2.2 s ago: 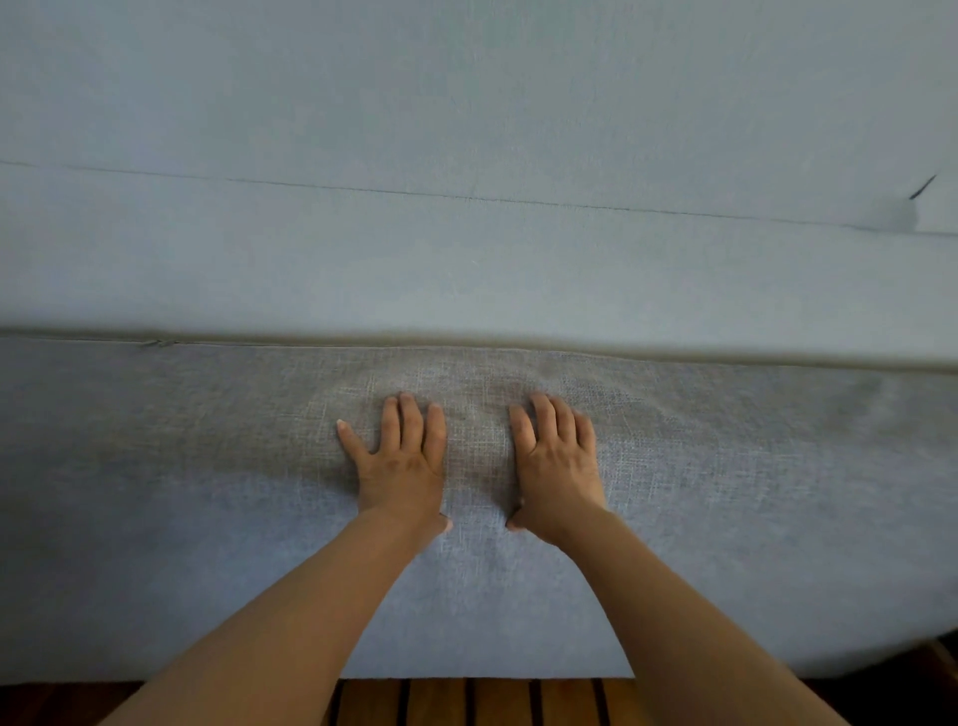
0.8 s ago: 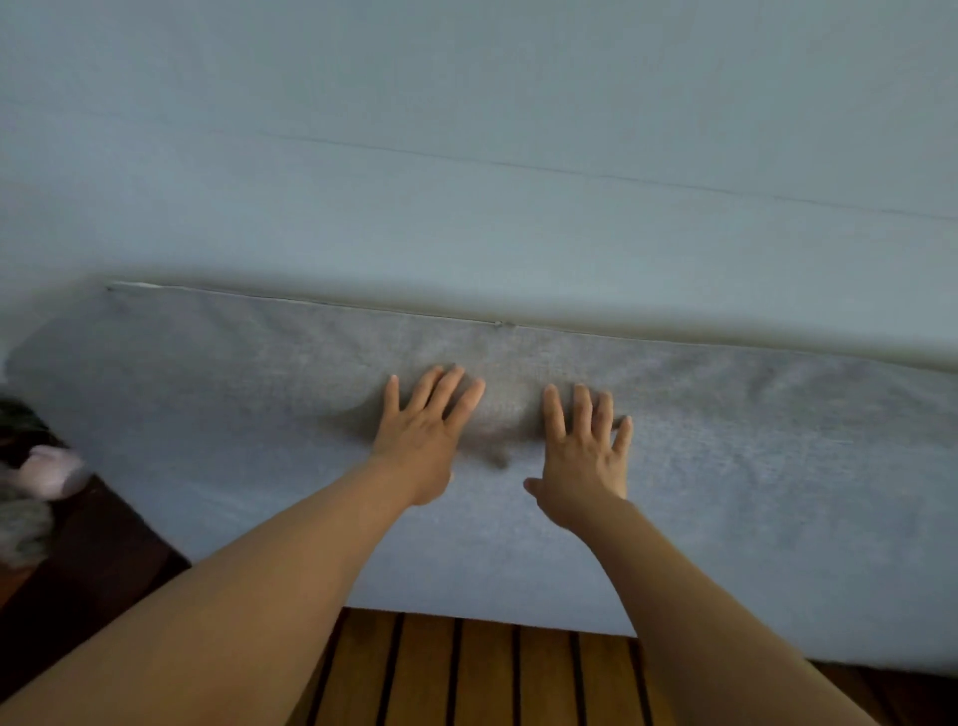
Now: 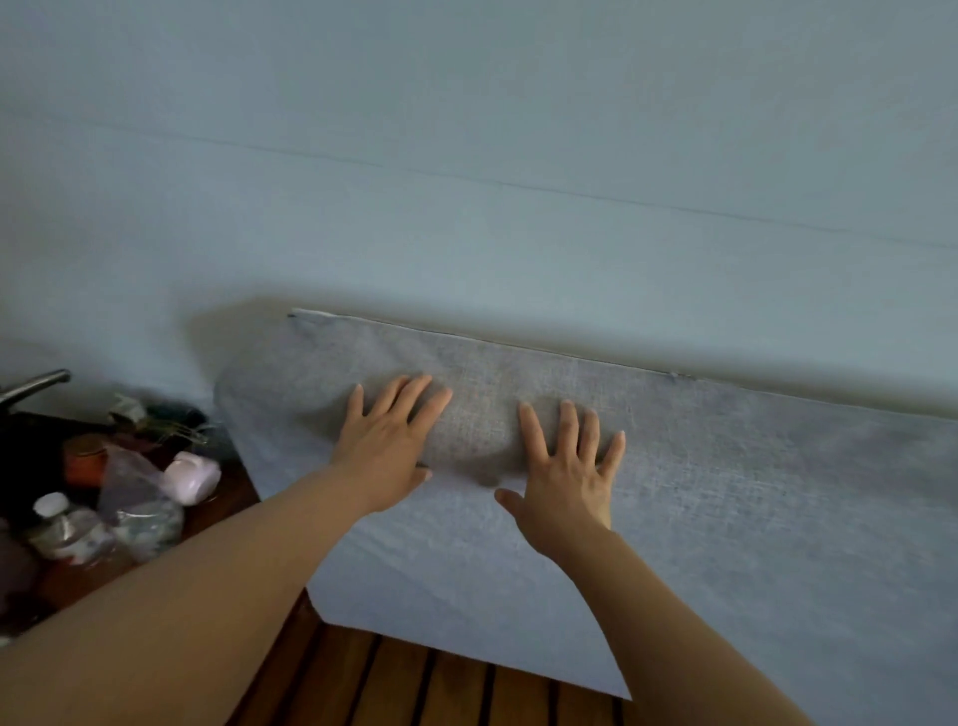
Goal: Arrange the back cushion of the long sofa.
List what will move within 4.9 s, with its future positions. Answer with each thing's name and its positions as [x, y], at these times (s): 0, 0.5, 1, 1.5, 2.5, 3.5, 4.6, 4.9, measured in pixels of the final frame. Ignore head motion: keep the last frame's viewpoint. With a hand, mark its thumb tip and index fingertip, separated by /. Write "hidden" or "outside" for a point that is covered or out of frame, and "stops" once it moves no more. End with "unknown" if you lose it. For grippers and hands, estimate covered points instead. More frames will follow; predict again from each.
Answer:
long gray sofa cushion: [793, 561] [624, 508] [586, 453] [538, 458] [434, 481] [408, 492] [373, 557] [318, 628]
left hand: [435, 460]/[446, 376] [372, 464]/[381, 371] [404, 408]/[406, 329] [319, 393]/[323, 323] [294, 430]/[315, 441] [275, 458]/[271, 454] [259, 501]/[268, 502] [200, 578]/[216, 579]
right hand: [495, 474]/[526, 390] [394, 413]/[455, 361] [408, 384]/[467, 344] [419, 386]/[465, 349] [251, 463]/[318, 466] [284, 505]/[289, 494] [261, 517]/[278, 516] [214, 590]/[228, 592]

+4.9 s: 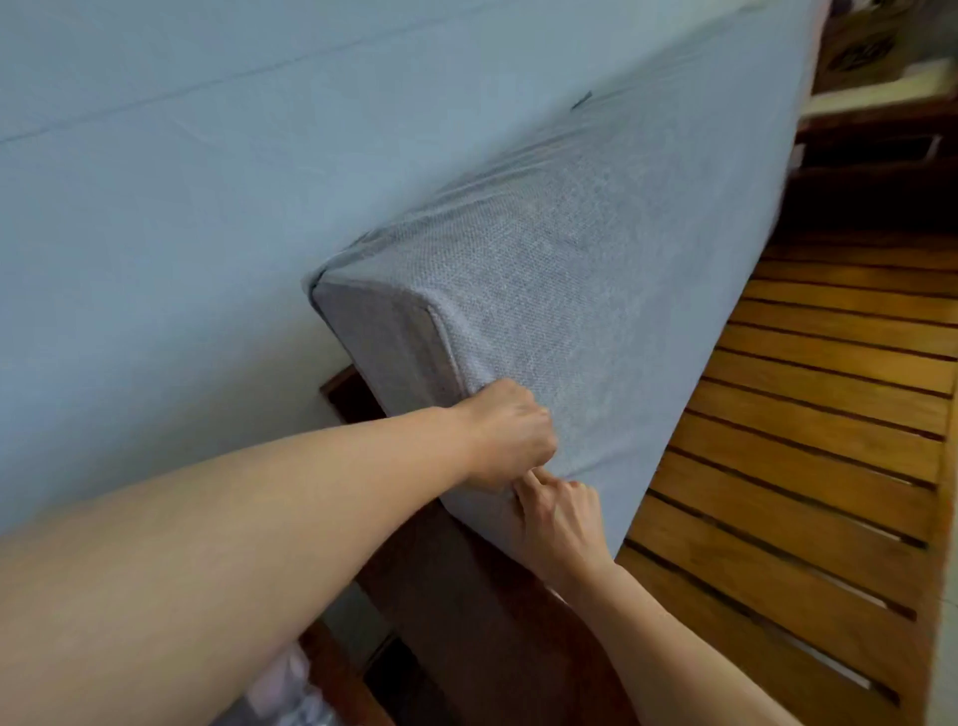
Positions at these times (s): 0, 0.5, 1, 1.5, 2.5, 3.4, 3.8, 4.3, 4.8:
long gray sofa cushion: [644, 277] [910, 288] [862, 300] [656, 298] [780, 361] stops
left hand: [522, 442]/[525, 443] [893, 579]/[880, 555] [799, 581]/[791, 558] [495, 465]/[509, 465] [509, 502]/[530, 468] outside [893, 296]/[886, 273] outside/[918, 181] [951, 225]/[894, 225]
right hand: [517, 490]/[518, 497] [832, 622]/[830, 636] [805, 658]/[833, 671] [531, 570]/[536, 555] [579, 525]/[575, 488] outside outside outside/[951, 154] outside/[911, 195]

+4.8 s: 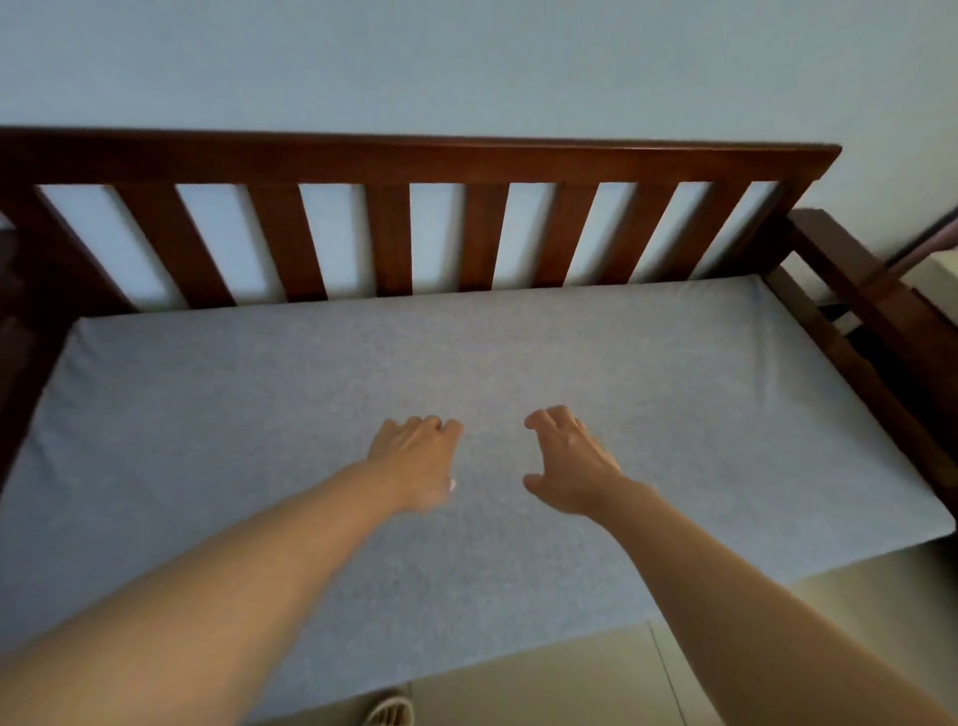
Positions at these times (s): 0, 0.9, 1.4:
long gray sofa cushion: [472, 442] [472, 442] [487, 466]
left hand: [456, 470]/[454, 425] [520, 663]/[523, 588] [491, 626]/[526, 567]
right hand: [522, 473]/[527, 416] [584, 646]/[569, 572] [591, 598]/[555, 559]

